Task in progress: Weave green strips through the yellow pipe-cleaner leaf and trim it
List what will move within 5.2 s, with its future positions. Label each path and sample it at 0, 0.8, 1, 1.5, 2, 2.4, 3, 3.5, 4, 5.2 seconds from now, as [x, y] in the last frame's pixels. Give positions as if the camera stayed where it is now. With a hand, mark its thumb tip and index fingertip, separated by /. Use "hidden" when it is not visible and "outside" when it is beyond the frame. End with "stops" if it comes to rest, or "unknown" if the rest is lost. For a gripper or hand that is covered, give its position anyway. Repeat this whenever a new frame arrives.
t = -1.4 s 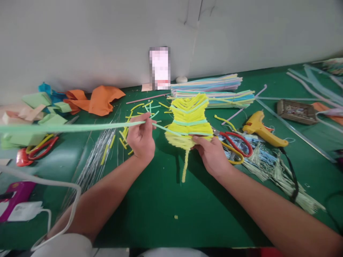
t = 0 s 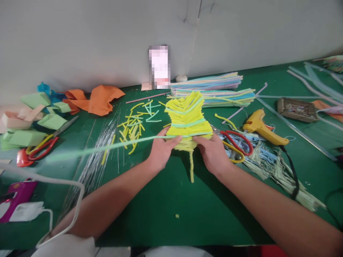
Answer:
long mint-green pipe cleaner: [149, 138] [152, 142] [153, 141] [154, 141] [154, 141] [152, 140] [152, 140] [153, 140] [154, 141] [158, 142]
right hand: [193, 136]/[194, 122] [192, 138]/[191, 123] [192, 139]/[192, 123] [193, 138]/[191, 122] [192, 138]/[193, 126] [195, 135]/[202, 137] [193, 136]/[192, 136] [193, 137]/[190, 140] [193, 140]/[192, 141] [203, 138]/[205, 140]

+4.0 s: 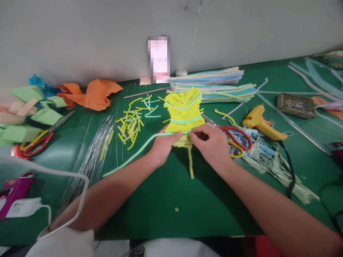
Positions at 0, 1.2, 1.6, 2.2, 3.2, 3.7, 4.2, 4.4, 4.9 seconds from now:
yellow pipe-cleaner leaf: [184, 118] [185, 119] [184, 121] [183, 124] [182, 124] [181, 121] stops
long mint-green pipe cleaner: [153, 136] [158, 137] [172, 132] [178, 133] [182, 133] [187, 132] [189, 130] [190, 131] [185, 131]
right hand: [193, 135]/[192, 136] [203, 133]/[205, 135] [220, 124]/[223, 124] [213, 122]/[214, 122] [197, 129]/[191, 122] [188, 136]/[178, 134] [191, 134]/[187, 136] [189, 136]/[187, 139] [179, 142]/[180, 140]

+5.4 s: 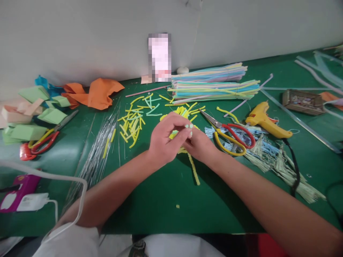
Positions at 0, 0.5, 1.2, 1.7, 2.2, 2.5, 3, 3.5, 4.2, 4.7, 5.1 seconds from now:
yellow pipe-cleaner leaf: [182, 123] [180, 128] [179, 125] [179, 124] [179, 124] [180, 124] [180, 126] [182, 123] [174, 126] stops
long mint-green pipe cleaner: [189, 132] [182, 130] [183, 134] [184, 133] [186, 133] [187, 136] [187, 135] [190, 128] [188, 129] [187, 130] [185, 130]
left hand: [189, 128]/[190, 130] [178, 118]/[177, 119] [183, 130]/[182, 131] [184, 135]/[182, 135] [185, 136]/[182, 136] [182, 142]/[180, 143] [176, 142]/[175, 142] [178, 131]/[175, 134] [180, 136]/[182, 135] [181, 137]/[182, 136] [174, 130]/[178, 127]
right hand: [179, 138]/[182, 141] [181, 139]/[179, 140] [182, 139]/[181, 133] [186, 136]/[185, 135] [188, 133]/[189, 134] [192, 131]/[194, 133] [196, 129]/[198, 131] [200, 125]/[202, 126] [197, 126]/[195, 125] [196, 128]/[195, 124] [192, 128]/[196, 118]

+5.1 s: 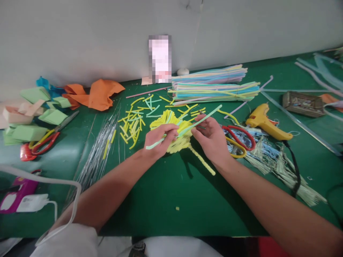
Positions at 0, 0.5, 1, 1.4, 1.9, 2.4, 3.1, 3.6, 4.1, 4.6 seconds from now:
yellow pipe-cleaner leaf: [174, 128] [177, 135] [189, 113] [197, 107] [196, 108] [196, 109] [198, 108] [196, 113] stops
long mint-green pipe cleaner: [185, 131] [184, 134] [198, 128] [201, 126] [201, 126] [200, 126] [203, 126] [205, 128] [203, 130] [204, 131]
left hand: [174, 132]/[178, 129] [178, 143]/[187, 140] [180, 140]/[185, 137] [183, 133]/[173, 121] [186, 135]/[176, 119] [178, 126]/[173, 123] [179, 124]/[178, 130] [179, 124]/[179, 126] [184, 132]/[183, 125] [181, 129]/[184, 125]
right hand: [192, 130]/[197, 120] [184, 136]/[182, 132] unknown

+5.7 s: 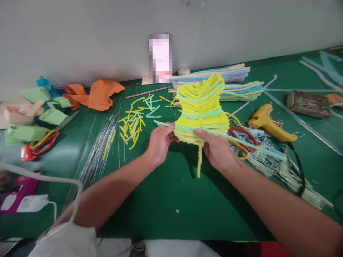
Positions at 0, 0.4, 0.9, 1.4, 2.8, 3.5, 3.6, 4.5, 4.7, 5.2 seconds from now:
yellow pipe-cleaner leaf: [201, 113] [202, 112] [204, 111] [204, 111] [193, 107] [193, 110] [192, 109] [187, 112] [185, 123] [184, 123]
long mint-green pipe cleaner: [207, 131] [208, 131] [209, 131] [209, 131] [206, 123] [206, 126] [206, 125] [201, 126] [184, 128] [191, 129]
left hand: [175, 126]/[175, 129] [176, 123]/[178, 130] [175, 125]/[174, 127] [178, 127]/[177, 131] [173, 123]/[170, 124] [172, 122]/[169, 123] [172, 122]/[169, 123] [171, 129]/[169, 120] [178, 134]/[183, 128] [186, 134]/[185, 135]
right hand: [196, 129]/[194, 114] [198, 128]/[195, 114] [197, 129]/[194, 117] [197, 130]/[193, 119] [221, 118]/[220, 122] [217, 121]/[223, 128] [217, 121]/[222, 127] [202, 128]/[210, 126] [202, 128]/[207, 125] [199, 131]/[204, 125]

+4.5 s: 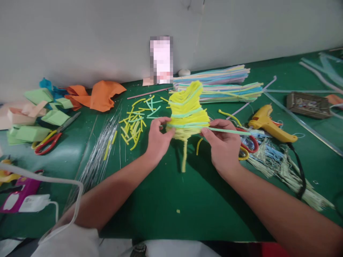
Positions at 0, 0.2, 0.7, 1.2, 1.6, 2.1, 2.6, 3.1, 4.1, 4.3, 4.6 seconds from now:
yellow pipe-cleaner leaf: [188, 113] [186, 124] [184, 124] [183, 124] [182, 125] [181, 125] [180, 124] [179, 123] [179, 121] [183, 121] [190, 112]
long mint-green pipe cleaner: [202, 127] [184, 129] [192, 130] [181, 126] [185, 126] [186, 126] [191, 126] [198, 128] [198, 130] [201, 131] [204, 147]
left hand: [172, 129]/[170, 121] [178, 135]/[183, 129] [187, 135]/[186, 136] [182, 132]/[180, 134] [183, 133]/[181, 134] [184, 133]/[182, 133] [185, 134]/[183, 134] [187, 135]/[186, 135] [185, 133]/[187, 133] [183, 136]/[186, 136] [186, 145]/[181, 141]
right hand: [202, 129]/[210, 126] [202, 129]/[208, 126] [199, 131]/[205, 126] [198, 132]/[205, 130] [198, 131]/[203, 130] [198, 129]/[202, 130] [199, 128]/[201, 130] [198, 129]/[201, 131] [196, 129]/[194, 130] [197, 132]/[197, 131] [193, 148]/[187, 150]

